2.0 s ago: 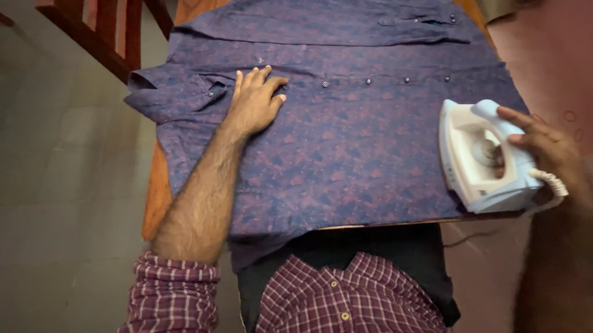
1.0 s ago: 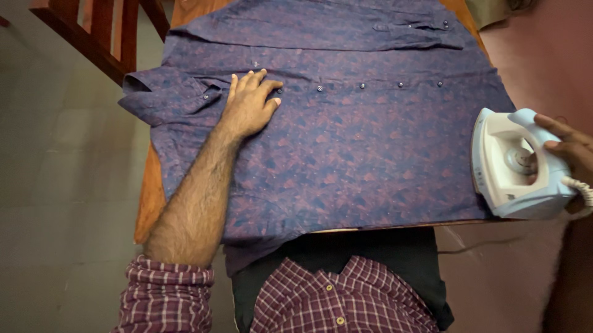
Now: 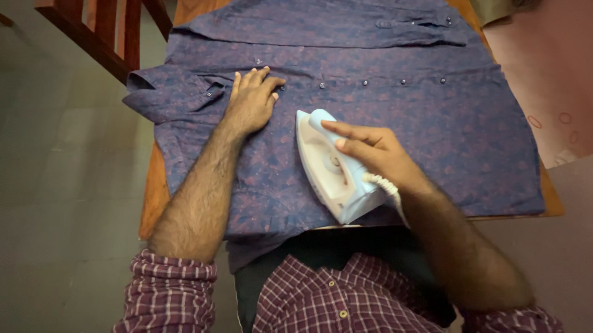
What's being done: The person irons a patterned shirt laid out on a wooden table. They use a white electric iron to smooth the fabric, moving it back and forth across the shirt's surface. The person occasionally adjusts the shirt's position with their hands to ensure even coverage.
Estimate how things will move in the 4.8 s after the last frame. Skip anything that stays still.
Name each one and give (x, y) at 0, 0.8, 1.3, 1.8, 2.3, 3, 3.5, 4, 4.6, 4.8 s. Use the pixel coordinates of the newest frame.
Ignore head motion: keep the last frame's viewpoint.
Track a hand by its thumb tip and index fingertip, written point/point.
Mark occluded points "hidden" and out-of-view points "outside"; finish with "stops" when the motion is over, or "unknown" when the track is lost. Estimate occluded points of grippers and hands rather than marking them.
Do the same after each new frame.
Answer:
white and light blue electric iron: (337, 168) (499, 143) (510, 145) (341, 159) (317, 169) (417, 144) (500, 139) (521, 141) (398, 142) (337, 152)
left hand: (276, 97)/(281, 82) (281, 100)/(281, 83) (284, 101)/(283, 82) (266, 77)/(270, 73) (254, 75)/(262, 72) (256, 74)/(261, 73) (257, 74)/(261, 73) stops
right hand: (338, 145)/(324, 125) (529, 123)/(520, 106) (543, 123)/(533, 109) (353, 140)/(340, 117) (312, 146)/(299, 124) (433, 117)/(423, 98) (531, 114)/(520, 102) (560, 117)/(550, 101) (423, 120)/(413, 101) (353, 130)/(339, 111)

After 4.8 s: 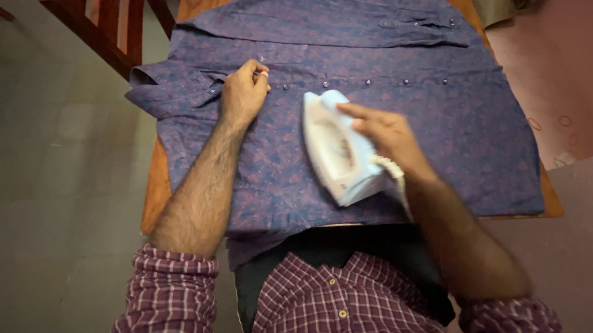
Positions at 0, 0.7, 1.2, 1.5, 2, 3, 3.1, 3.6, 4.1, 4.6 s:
white and light blue electric iron: (340, 149) (380, 139) (441, 129) (475, 128) (531, 123) (334, 158) (320, 165) (389, 155) (498, 143) (536, 142)
right hand: (356, 126)/(342, 108) (397, 108)/(381, 98) (471, 102)/(455, 89) (509, 99)/(491, 91) (558, 103)/(540, 94) (352, 133)/(335, 120) (328, 139)/(307, 127) (412, 131)/(394, 118) (535, 121)/(521, 115) (557, 126)/(551, 109)

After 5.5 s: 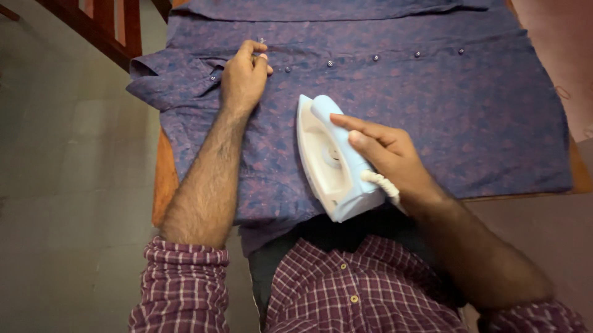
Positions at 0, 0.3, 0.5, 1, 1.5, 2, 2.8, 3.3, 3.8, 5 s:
white and light blue electric iron: (335, 159) (333, 160) (354, 158) (448, 149) (539, 147) (555, 148) (527, 146) (351, 151) (372, 141) (507, 131)
right hand: (352, 139)/(332, 121) (343, 140)/(326, 123) (368, 137)/(353, 122) (483, 127)/(468, 115) (583, 128)/(572, 115) (587, 125)/(572, 113) (580, 128)/(563, 110) (376, 128)/(358, 114) (395, 118)/(379, 108) (560, 110)/(544, 97)

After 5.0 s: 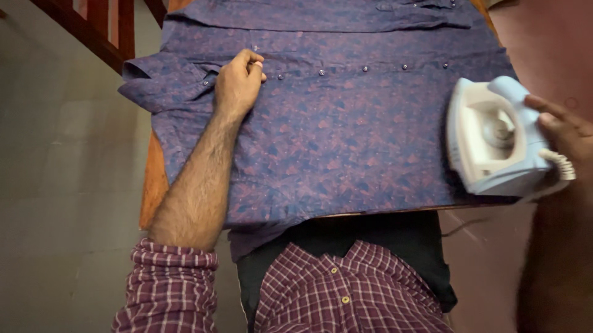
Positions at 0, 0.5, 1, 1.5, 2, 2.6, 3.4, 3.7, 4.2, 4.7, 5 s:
white and light blue electric iron: (497, 137) (326, 147) (383, 134) (500, 119) (517, 118) (350, 146) (391, 139) (460, 132) (529, 135) (462, 130) (356, 146)
right hand: (546, 118)/(531, 105) (341, 127)/(328, 110) (406, 115)/(396, 98) (547, 99)/(537, 86) (565, 103)/(553, 90) (378, 131)/(364, 116) (416, 121)/(406, 108) (499, 113)/(490, 117) (575, 125)/(565, 113) (507, 116)/(498, 101) (376, 129)/(361, 117)

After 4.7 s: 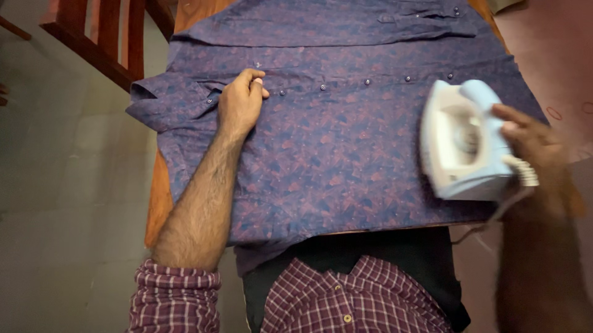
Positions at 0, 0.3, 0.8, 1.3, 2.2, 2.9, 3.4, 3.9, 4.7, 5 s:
white and light blue electric iron: (465, 142) (358, 161) (384, 156) (496, 147) (413, 154) (360, 165) (463, 144) (525, 143) (468, 141) (342, 163)
right hand: (509, 128)/(500, 113) (378, 144)/(362, 131) (411, 137)/(399, 130) (540, 130)/(527, 117) (455, 138)/(441, 125) (382, 149)/(370, 136) (507, 124)/(496, 126) (568, 125)/(558, 112) (519, 128)/(507, 120) (368, 150)/(352, 130)

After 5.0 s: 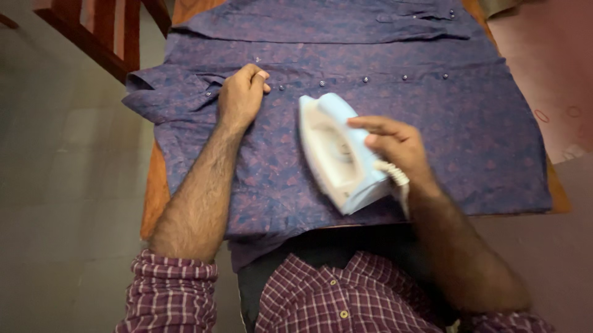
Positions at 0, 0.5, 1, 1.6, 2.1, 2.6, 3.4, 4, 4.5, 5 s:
white and light blue electric iron: (342, 154) (353, 151) (482, 133) (515, 135) (399, 150) (346, 159) (490, 136) (510, 136) (421, 107) (272, 126)
left hand: (261, 72)/(264, 75) (261, 71)/(262, 77) (261, 72)/(262, 76) (263, 72)/(262, 75) (264, 73)/(262, 77) (264, 73)/(261, 77) (263, 72)/(261, 76) (264, 74)/(262, 76) (229, 54)/(229, 65) (209, 61)/(217, 77)
right hand: (369, 142)/(353, 122) (376, 138)/(360, 121) (528, 123)/(518, 113) (561, 124)/(550, 107) (440, 142)/(422, 120) (373, 148)/(358, 137) (539, 131)/(525, 123) (547, 115)/(554, 88) (446, 103)/(433, 68) (255, 115)/(266, 87)

